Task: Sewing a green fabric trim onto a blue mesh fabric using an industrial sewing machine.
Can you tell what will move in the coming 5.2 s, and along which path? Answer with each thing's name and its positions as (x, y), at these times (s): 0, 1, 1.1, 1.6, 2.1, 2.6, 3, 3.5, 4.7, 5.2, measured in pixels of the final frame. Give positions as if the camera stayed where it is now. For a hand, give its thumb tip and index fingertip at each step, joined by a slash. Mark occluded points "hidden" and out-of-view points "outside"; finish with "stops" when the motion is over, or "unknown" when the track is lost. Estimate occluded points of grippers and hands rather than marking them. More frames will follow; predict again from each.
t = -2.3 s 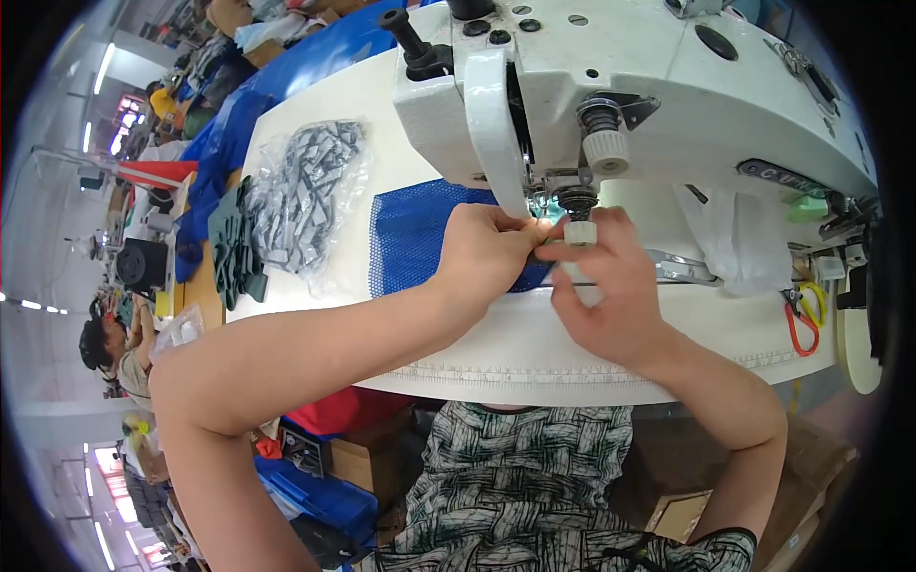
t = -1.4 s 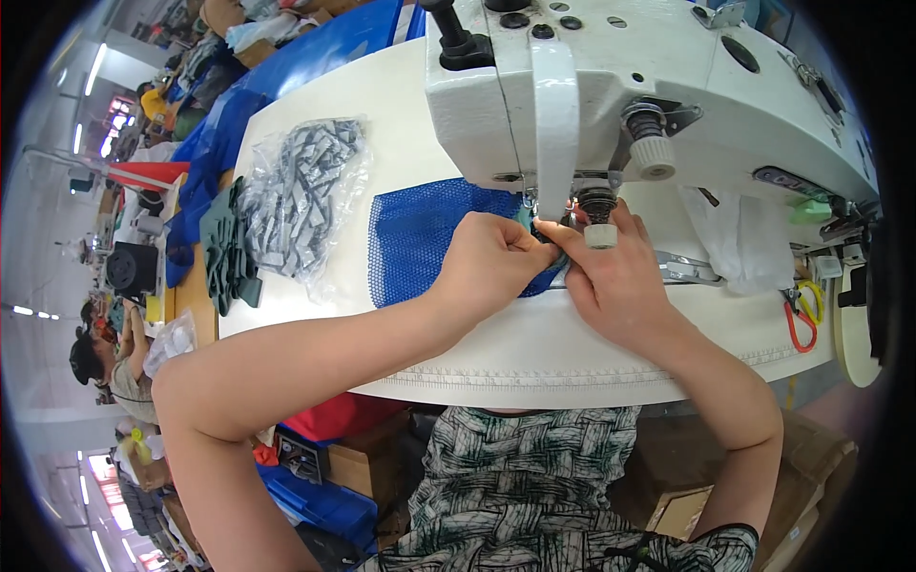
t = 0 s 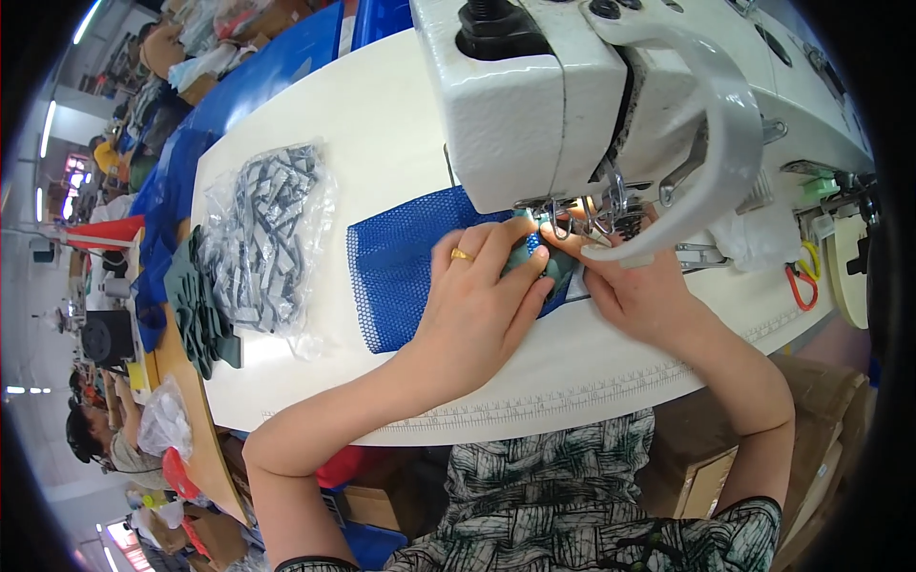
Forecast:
left hand: (540, 288)/(545, 259) (540, 286)/(533, 244) (540, 286)/(533, 244) (545, 289)/(535, 245) (542, 284)/(547, 242) (538, 285)/(543, 250) (544, 286)/(540, 249) (544, 284)/(542, 240) (542, 289)/(541, 250) (536, 288)/(538, 254)
right hand: (590, 267)/(551, 230) (597, 269)/(556, 249) (598, 267)/(556, 250) (590, 279)/(566, 258) (583, 283)/(566, 268) (575, 275)/(569, 271) (569, 264)/(577, 248) (561, 254)/(572, 243) (594, 253)/(554, 223) (592, 261)/(553, 232)

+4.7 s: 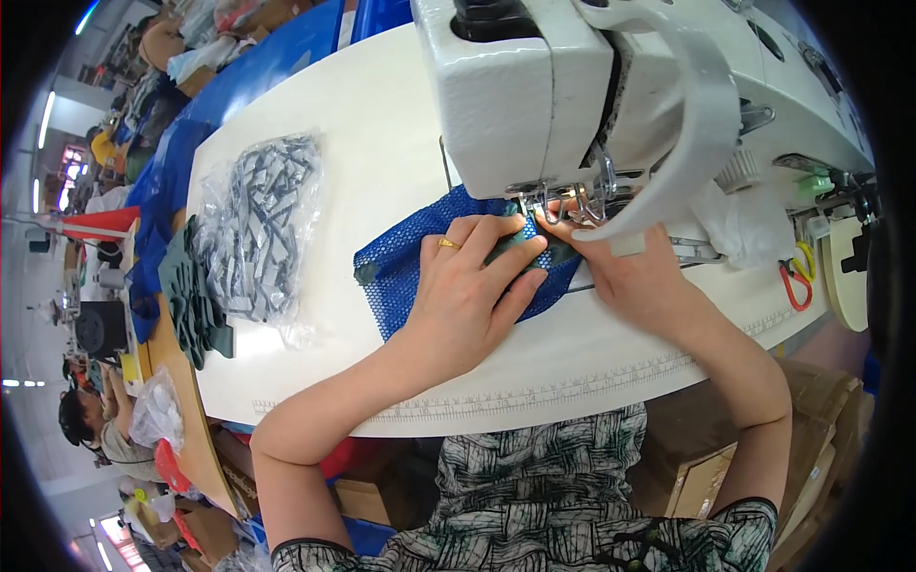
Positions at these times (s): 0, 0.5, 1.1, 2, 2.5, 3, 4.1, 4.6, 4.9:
blue mesh pouch with green trim: (458, 262) (455, 255) (449, 244) (448, 244) (442, 234) (434, 249) (431, 258) (426, 249) (441, 254)
left hand: (536, 282)/(534, 244) (529, 281)/(532, 247) (519, 273)/(523, 247) unknown
right hand: (587, 248)/(548, 217) (586, 256)/(547, 226) (587, 261)/(543, 236) (592, 262)/(544, 235) (575, 282)/(543, 258) (555, 297)/(547, 288) (586, 269)/(564, 242) (575, 275)/(541, 246) (582, 286)/(538, 270)

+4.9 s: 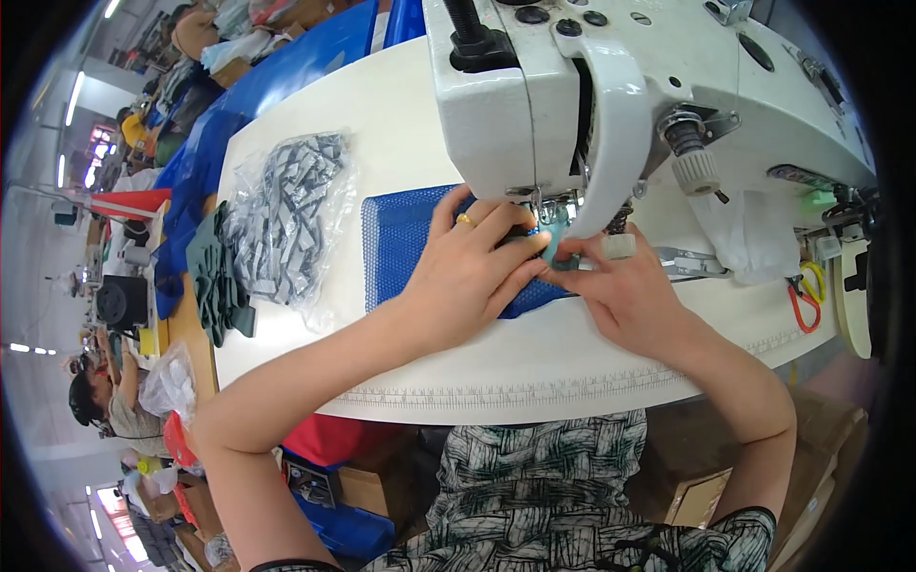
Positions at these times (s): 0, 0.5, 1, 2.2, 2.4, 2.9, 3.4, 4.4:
left hand: (534, 269)/(539, 244) (531, 270)/(551, 241) (529, 270)/(548, 246) (534, 321)/(525, 302) (539, 333)/(537, 323) (542, 244)/(533, 258) (541, 236)/(529, 257) (536, 235)/(527, 251)
right hand: (590, 291)/(549, 273) (608, 258)/(577, 230) (594, 277)/(565, 259) (583, 287)/(568, 264) (569, 311)/(570, 297) (559, 298)/(564, 292) (559, 303)/(556, 289) (564, 283)/(559, 269)

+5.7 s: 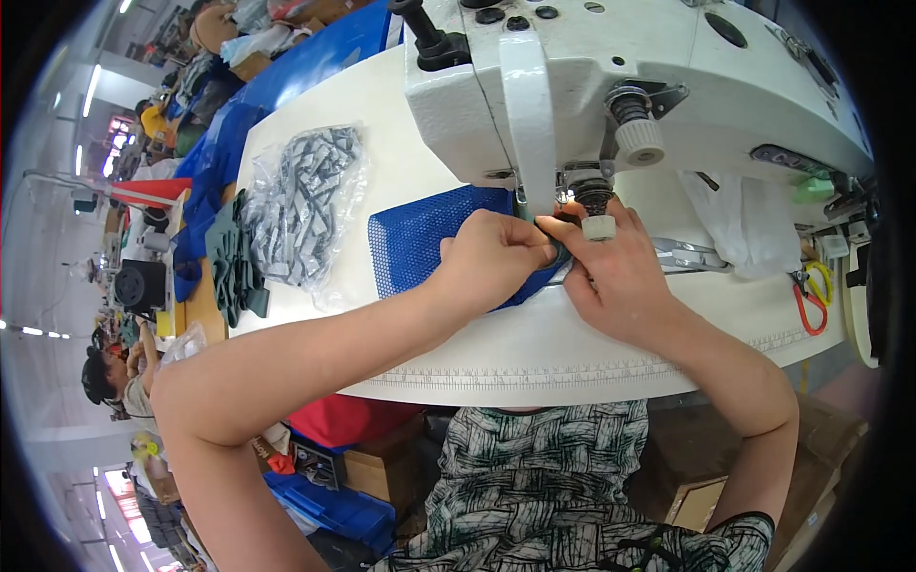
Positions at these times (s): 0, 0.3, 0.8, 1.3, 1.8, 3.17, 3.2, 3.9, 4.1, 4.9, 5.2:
left hand: (546, 255)/(543, 264) (542, 279)/(534, 273) (527, 317)/(560, 281) (535, 315)/(560, 303) (540, 252)/(518, 259) (529, 251)/(538, 234) (530, 252)/(539, 234) (531, 249)/(539, 233) (531, 249)/(534, 240) (542, 317)/(541, 303) (543, 296)/(542, 280)
right hand: (580, 269)/(571, 248) (584, 271)/(549, 236) (590, 261)/(568, 231) (564, 255)/(570, 235) (569, 280)/(564, 269) (597, 280)/(557, 263) (600, 280)/(559, 266) (592, 282)/(572, 264) (593, 284)/(577, 265) (586, 283)/(558, 257) (589, 264)/(575, 248)

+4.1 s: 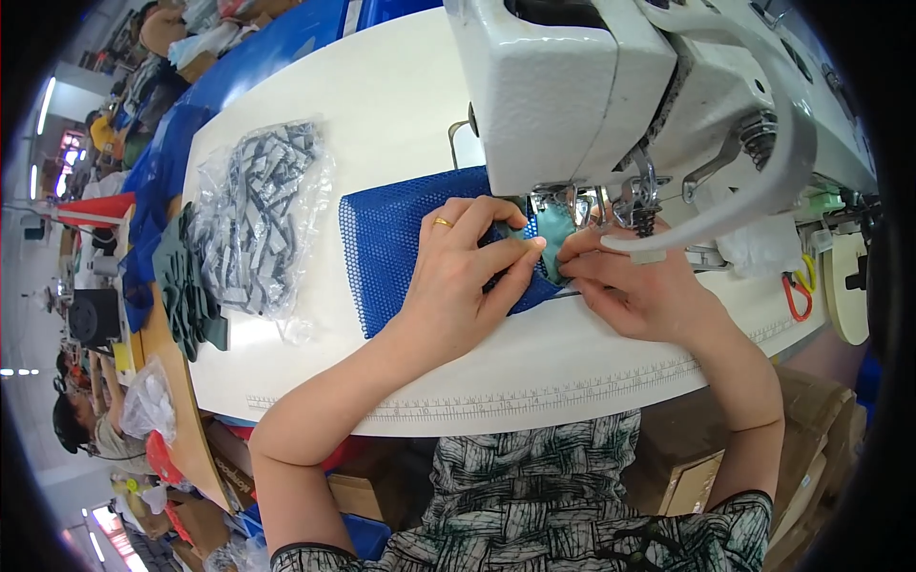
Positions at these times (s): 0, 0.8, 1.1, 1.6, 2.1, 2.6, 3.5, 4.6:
left hand: (530, 259)/(532, 247) (544, 332)/(544, 318) (546, 310)/(547, 294) (555, 308)/(553, 297) (540, 235)/(534, 235) (542, 215)/(532, 228) (538, 240)/(512, 261) (534, 279)/(541, 260)
right hand: (591, 289)/(575, 271) (587, 290)/(559, 266) (589, 269)/(576, 254) (608, 246)/(605, 234) (596, 263)/(594, 260) (571, 296)/(556, 288) (577, 249)/(561, 217) (599, 266)/(555, 235)

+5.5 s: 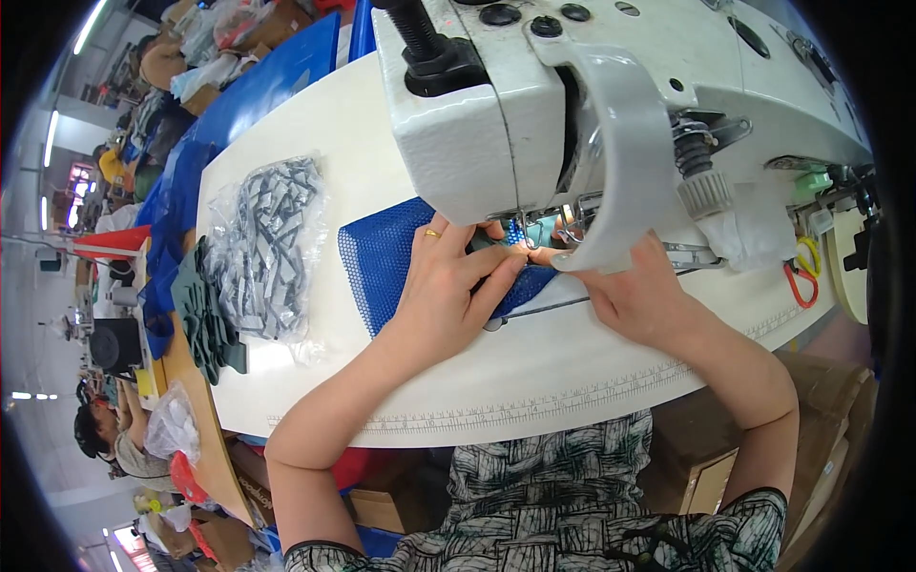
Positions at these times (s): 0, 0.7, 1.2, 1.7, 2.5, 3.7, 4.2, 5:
blue mesh pouch with green trim: (438, 262) (447, 286) (435, 275) (437, 279) (432, 274) (435, 280) stops
left hand: (515, 269)/(512, 259) (556, 354)/(544, 346) (533, 262)/(518, 267) (512, 249)/(501, 258) (528, 256)/(520, 266) (549, 300)/(548, 283) (536, 269)/(524, 276) (535, 275)/(529, 262)
right hand: (589, 272)/(540, 256) (570, 328)/(553, 306) (556, 309)/(550, 300) (560, 295)/(553, 286) (558, 324)/(554, 315) (558, 245)/(559, 214) (569, 259)/(555, 249) (577, 280)/(537, 252)

